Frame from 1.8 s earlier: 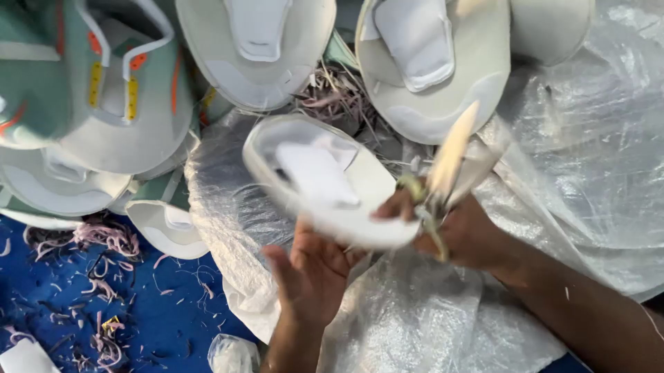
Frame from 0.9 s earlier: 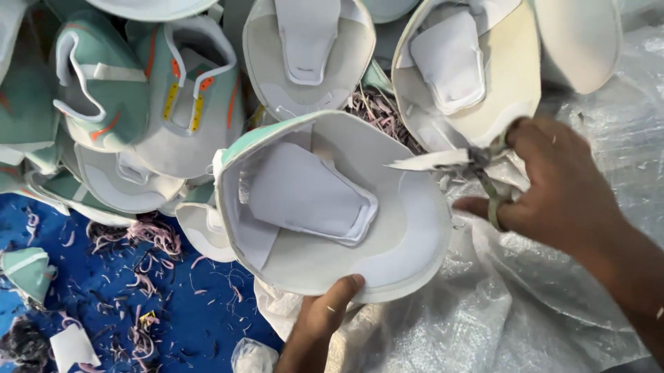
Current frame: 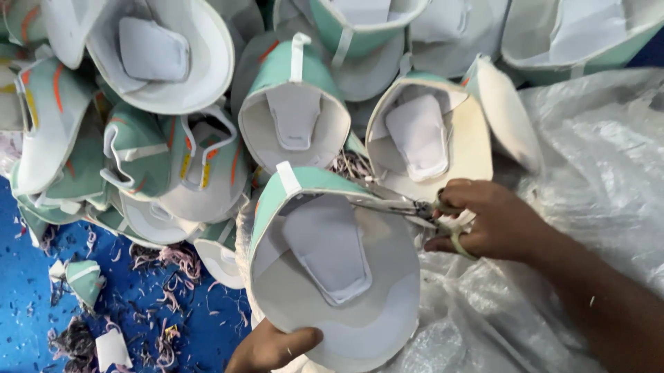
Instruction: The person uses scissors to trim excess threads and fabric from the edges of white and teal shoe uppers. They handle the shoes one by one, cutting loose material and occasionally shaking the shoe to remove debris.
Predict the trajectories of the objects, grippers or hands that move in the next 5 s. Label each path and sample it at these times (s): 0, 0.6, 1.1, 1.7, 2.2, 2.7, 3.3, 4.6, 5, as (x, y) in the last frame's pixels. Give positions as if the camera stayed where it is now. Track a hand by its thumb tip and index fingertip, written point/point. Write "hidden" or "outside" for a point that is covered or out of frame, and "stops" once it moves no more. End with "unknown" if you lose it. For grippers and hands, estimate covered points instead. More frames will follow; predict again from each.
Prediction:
metal scissors with yellowish handles: (423, 210) (425, 189) (421, 168) (399, 180) (406, 190) (454, 119) (459, 94) (512, 94) (480, 103)
white and teal shoe upper: (334, 264) (337, 249) (374, 272) (371, 274) (357, 301) (335, 193) (374, 143) (309, 112) (346, 108)
left hand: (312, 339)/(330, 298) (329, 334)/(338, 289) (380, 357)/(378, 279) (396, 352)/(392, 309) outside/(339, 318) (241, 235)/(312, 205) (299, 152)/(342, 155) (281, 135)/(307, 134) (311, 140)/(321, 133)
right hand: (430, 254)/(444, 216) (419, 234)/(422, 208) (421, 210)/(421, 199) (403, 224)/(408, 206) (405, 231)/(409, 220) (431, 180)/(432, 171) (432, 148)/(437, 156) (462, 127)/(478, 121) (436, 152)/(448, 137)

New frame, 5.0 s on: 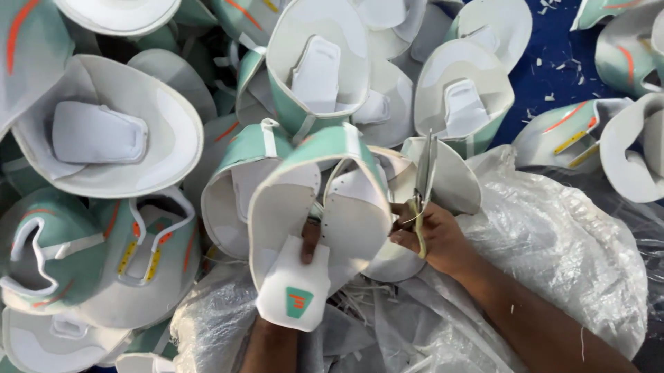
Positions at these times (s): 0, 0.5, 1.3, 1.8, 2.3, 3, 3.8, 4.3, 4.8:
metal scissors with yellowish handles: (420, 199) (418, 201) (370, 255) (386, 216) (392, 228) (399, 218) (416, 208) (428, 204) (486, 164)
white and teal shoe upper: (320, 212) (270, 216) (254, 218) (277, 229) (282, 238) (310, 235) (301, 234) (338, 259) (398, 274)
left hand: (295, 245)/(299, 237) (296, 251)/(285, 238) (250, 280)/(250, 276) (263, 276)/(271, 281) (258, 268)/(274, 247) (294, 300)/(317, 272) (322, 273)/(352, 223) (302, 305)/(311, 220) (360, 278)/(369, 272)
right hand: (397, 238)/(404, 226) (421, 246)/(402, 239) (403, 288)/(378, 288) (380, 254)/(384, 254) (382, 268)/(401, 251) (388, 251)/(410, 240) (387, 241)/(418, 212) (413, 238)/(443, 222) (447, 229)/(445, 221)

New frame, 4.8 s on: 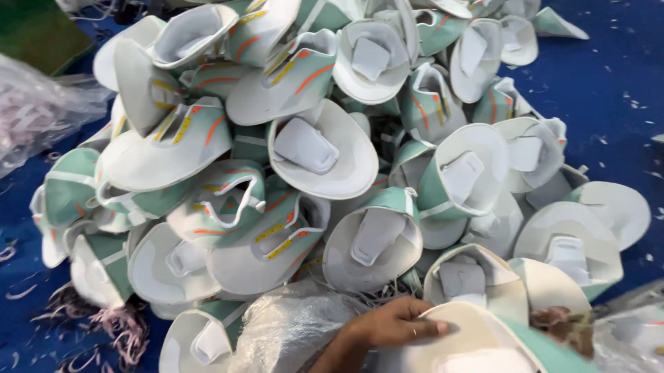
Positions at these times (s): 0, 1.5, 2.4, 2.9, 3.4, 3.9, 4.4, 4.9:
metal scissors with yellowish handles: (576, 326) (535, 325) (436, 353) outside (518, 321) outside (500, 344) (509, 326)
white and teal shoe upper: (475, 285) (475, 285) (466, 250) (508, 308) (488, 269) (487, 267) (493, 262) (484, 260)
white and teal shoe upper: (550, 288) (550, 288) (550, 288) (550, 288) (550, 288) (550, 288) (548, 328) (532, 307)
left hand: (442, 328)/(447, 332) (400, 305)/(369, 266) (387, 265)/(386, 260) (402, 337)/(409, 342) (427, 308)/(426, 294) (421, 294)/(421, 285) (405, 273)/(414, 265) (389, 264)/(408, 261)
right hand: (508, 364)/(508, 356) (507, 330)/(499, 333) outside/(420, 372) outside (489, 329)/(483, 327) outside outside (509, 352)/(492, 363)

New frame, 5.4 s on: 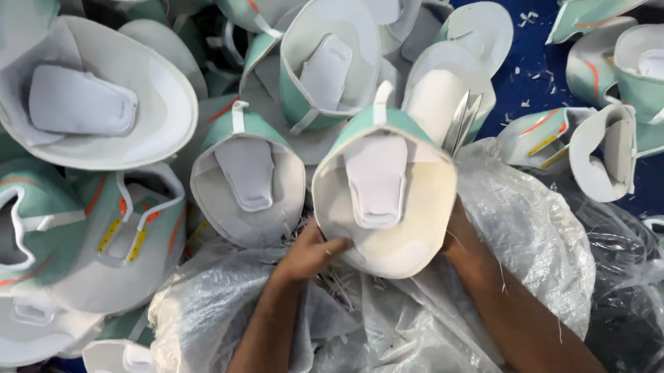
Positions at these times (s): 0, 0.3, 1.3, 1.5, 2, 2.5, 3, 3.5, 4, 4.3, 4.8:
metal scissors with yellowish handles: (452, 150) (449, 158) (356, 209) (358, 208) (356, 211) (358, 214) (365, 206) (383, 219) (359, 205) (404, 184) (407, 190)
white and teal shoe upper: (384, 195) (343, 158) (269, 162) (277, 164) (274, 163) (283, 161) (299, 166) (315, 158) (274, 160) (289, 165) (337, 189)
left hand: (348, 243)/(349, 211) (331, 237)/(334, 209) (283, 196)/(258, 184) (285, 197)/(264, 182) (281, 197)/(263, 180) (260, 206)/(260, 187) (269, 222)/(288, 184) (310, 234)/(281, 176) (249, 239)/(261, 191) (224, 227)/(239, 180) (269, 222)/(314, 172)
right hand: (440, 187)/(418, 173) (434, 193)/(412, 187) (371, 243)/(379, 223) (367, 240)/(381, 220) (365, 240)/(380, 222) (368, 238)/(382, 221) (372, 230)/(391, 208) (382, 234)/(399, 203) (375, 223)/(384, 211) (385, 217)/(392, 205) (381, 227)/(378, 218)

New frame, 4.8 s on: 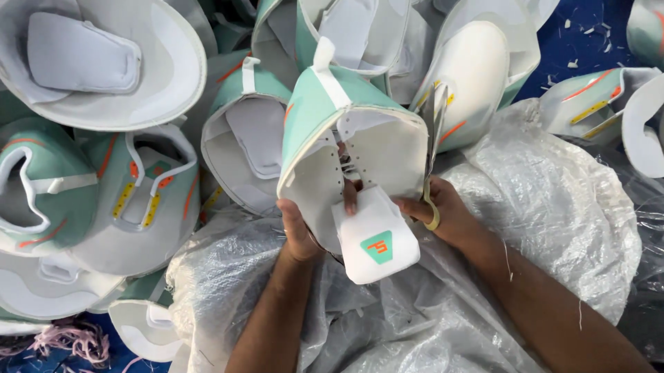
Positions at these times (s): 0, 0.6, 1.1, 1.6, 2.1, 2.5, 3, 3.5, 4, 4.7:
metal scissors with yellowish handles: (430, 166) (432, 157) (385, 194) (455, 148) (383, 199) (396, 201) (393, 185) (398, 177) (410, 168) (390, 182)
white and teal shoe upper: (353, 166) (358, 163) (329, 265) (332, 262) (335, 259) (334, 258) (341, 259) (349, 241) (363, 239) (171, 195)
left hand: (278, 202)/(328, 146) (284, 205)/(330, 153) (271, 177)/(286, 146) (265, 180)/(277, 162) (278, 202)/(286, 175) (291, 193)/(300, 181) (287, 174)/(298, 170) (314, 176)/(323, 170) (336, 187)/(345, 180) (299, 186)/(277, 161)
right hand: (399, 206)/(396, 195) (404, 200)/(400, 181) (387, 234)/(380, 226) (423, 177)/(424, 180) (395, 230)/(404, 212) (392, 227)/(403, 215) (387, 216)/(405, 211) (395, 198)/(419, 197) (398, 203)/(389, 191) (385, 219)/(392, 214)

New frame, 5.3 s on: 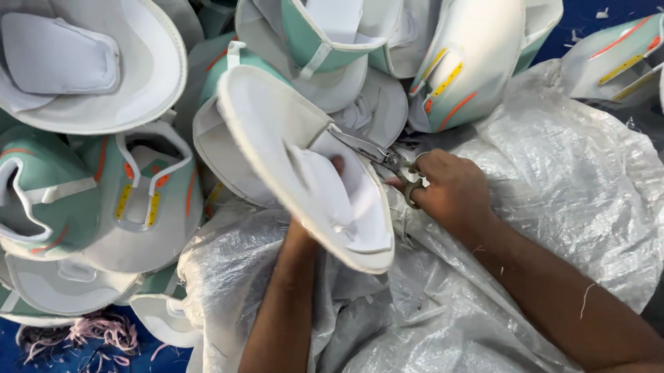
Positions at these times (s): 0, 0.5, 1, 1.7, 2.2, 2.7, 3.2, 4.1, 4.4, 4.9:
metal scissors with yellowish handles: (392, 161) (405, 160) (417, 157) (445, 151) (507, 101) (472, 114) (441, 150) (448, 144) (470, 191) (416, 224)
white and teal shoe upper: (308, 171) (270, 162) (308, 152) (313, 104) (421, 120) (397, 134) (379, 157) (385, 156) (380, 152) (390, 155)
left hand: (303, 210)/(285, 189) (304, 185)/(285, 161) (311, 171)/(292, 146) (314, 166)/(234, 146) (269, 163)/(296, 168) (376, 180)/(366, 168) (371, 176)/(367, 173) (367, 170)/(365, 169) (358, 163)/(354, 162) (363, 168)/(359, 167)
right hand: (394, 186)/(426, 177) (400, 190)/(431, 172) (407, 178)/(439, 171) (414, 182)/(447, 164) (460, 132)/(458, 113) (436, 157)/(434, 131) (403, 194)/(397, 181) (410, 187)/(406, 169) (454, 234)/(450, 217) (443, 261)/(429, 278)

